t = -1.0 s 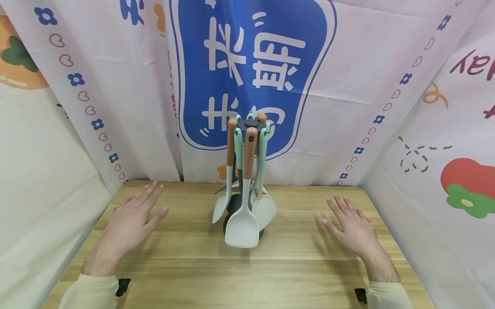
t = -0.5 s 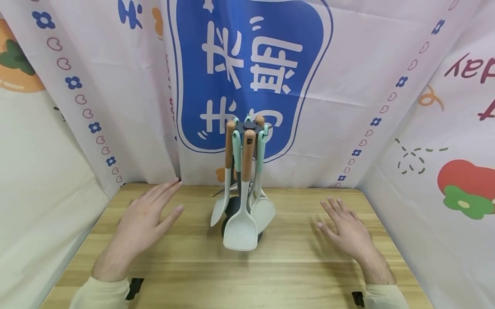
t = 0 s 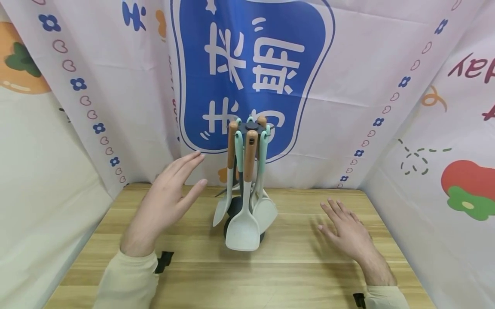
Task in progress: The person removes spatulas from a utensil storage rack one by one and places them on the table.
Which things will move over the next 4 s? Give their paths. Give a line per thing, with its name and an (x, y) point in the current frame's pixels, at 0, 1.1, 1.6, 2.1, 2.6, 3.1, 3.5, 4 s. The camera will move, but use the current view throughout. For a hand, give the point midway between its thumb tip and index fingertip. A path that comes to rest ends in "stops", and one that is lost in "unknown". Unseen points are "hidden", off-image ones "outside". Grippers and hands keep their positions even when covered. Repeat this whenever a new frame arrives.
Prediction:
left hand: (198, 168) (235, 128) stops

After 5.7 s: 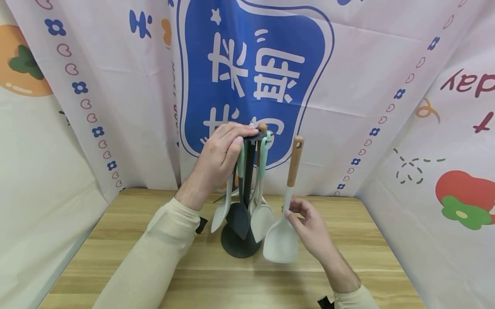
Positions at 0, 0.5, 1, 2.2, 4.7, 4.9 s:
white spatula with wooden handle: (288, 201) (308, 201) (322, 202) (346, 222) (365, 243) (365, 243)
right hand: (279, 208) (299, 205) (314, 206) (339, 222) (357, 243) unknown

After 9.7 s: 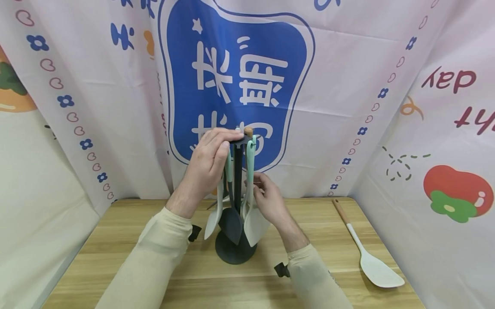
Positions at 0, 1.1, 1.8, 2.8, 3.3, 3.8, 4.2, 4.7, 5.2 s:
white spatula with wooden handle: (249, 177) (260, 172) (272, 174) (284, 183) (290, 191) (296, 196) (299, 201) (305, 209) (313, 217)
right hand: (244, 180) (253, 175) (265, 177) (277, 185) (283, 190) (288, 195) (292, 201) (297, 207) (306, 213)

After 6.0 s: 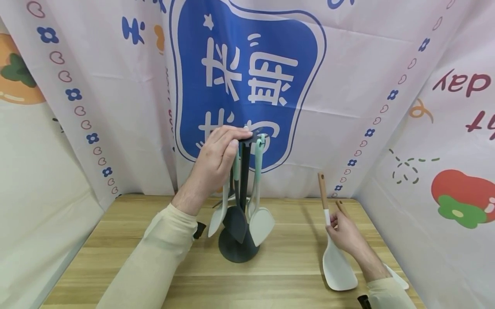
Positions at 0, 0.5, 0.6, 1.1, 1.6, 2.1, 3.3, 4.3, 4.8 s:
white spatula with wooden handle: (329, 229) (335, 235) (336, 235) (340, 240) (342, 242) (342, 244) stops
right hand: (321, 223) (327, 229) (328, 230) (333, 234) (336, 236) (335, 237) (336, 241) (337, 241) (329, 231)

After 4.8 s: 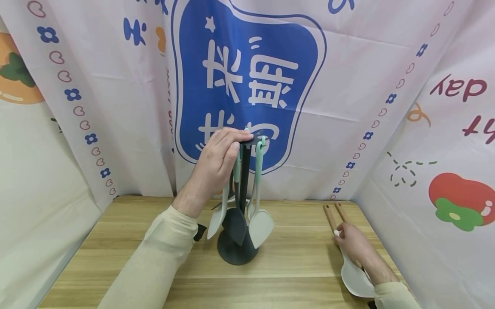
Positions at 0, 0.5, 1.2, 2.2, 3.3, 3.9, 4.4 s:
right hand: (328, 233) (310, 220) (288, 208) (259, 201) (249, 198) stops

